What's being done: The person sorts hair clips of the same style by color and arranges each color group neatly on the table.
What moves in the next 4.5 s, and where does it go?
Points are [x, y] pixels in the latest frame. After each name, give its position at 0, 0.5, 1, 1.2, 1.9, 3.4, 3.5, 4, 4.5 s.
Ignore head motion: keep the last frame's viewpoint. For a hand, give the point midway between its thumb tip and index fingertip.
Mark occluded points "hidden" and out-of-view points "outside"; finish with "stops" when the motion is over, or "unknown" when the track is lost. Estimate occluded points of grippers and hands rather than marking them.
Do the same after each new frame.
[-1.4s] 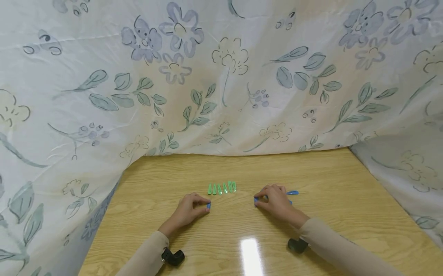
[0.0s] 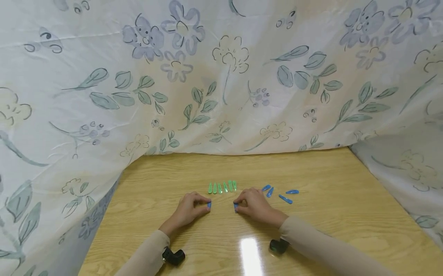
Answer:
blue hair clip: [236, 206] [228, 207] [220, 205] [218, 204] [214, 206] stops
right hand: [236, 208] [227, 208] [219, 206] [217, 204] [214, 205] [218, 204] [220, 204] [228, 205] [240, 202]

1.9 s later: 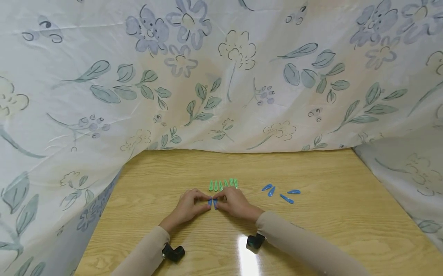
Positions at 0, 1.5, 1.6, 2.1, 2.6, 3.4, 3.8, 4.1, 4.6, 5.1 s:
right hand: [215, 203] [219, 202] [221, 202] [229, 203] [242, 201] [264, 188] [269, 186] [270, 187] [267, 187] [265, 188]

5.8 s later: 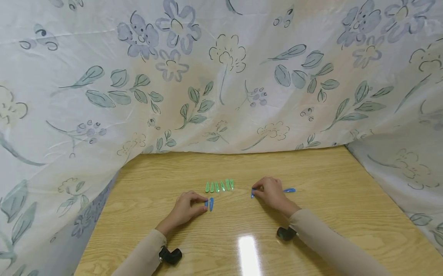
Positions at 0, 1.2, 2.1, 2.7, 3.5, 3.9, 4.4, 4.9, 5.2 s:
blue hair clip: [253, 193] [240, 205] [229, 208] [223, 205] [219, 205] stops
right hand: [254, 192] [240, 205] [228, 208] [223, 206] [219, 205] stops

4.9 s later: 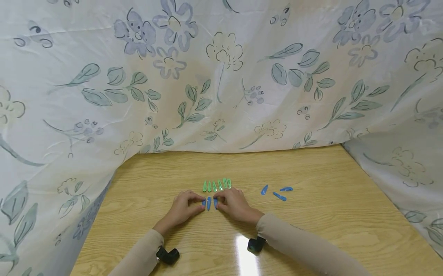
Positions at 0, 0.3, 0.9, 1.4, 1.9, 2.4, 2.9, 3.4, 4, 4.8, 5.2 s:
blue hair clip: [264, 190] [264, 190] [264, 190] [264, 190] [264, 190] [264, 190] [264, 190] [264, 190] [261, 191] [252, 192] [249, 194]
right hand: [215, 203] [215, 203] [219, 199] [227, 202] [234, 201] [243, 201] [255, 197] [266, 190] [264, 192] [257, 193] [253, 195]

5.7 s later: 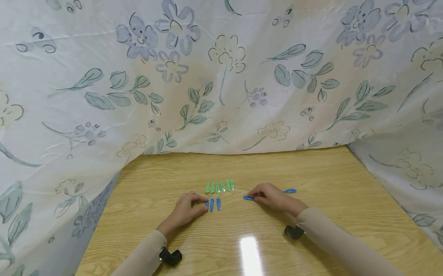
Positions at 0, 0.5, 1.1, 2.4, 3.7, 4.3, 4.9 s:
blue hair clip: [249, 198] [244, 201] [237, 203] [227, 205] [224, 202] stops
right hand: [253, 199] [247, 203] [241, 208] [230, 209] [226, 206] stops

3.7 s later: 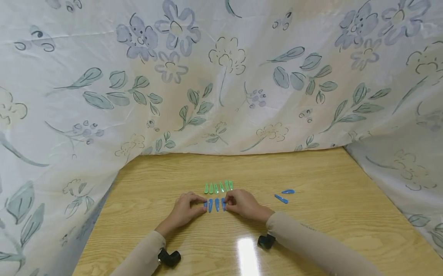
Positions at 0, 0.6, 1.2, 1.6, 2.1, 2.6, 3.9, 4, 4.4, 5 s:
right hand: [226, 208] [225, 207] [226, 207] [226, 207] [227, 206] [231, 202] [261, 198] [263, 197] [271, 195] [282, 197]

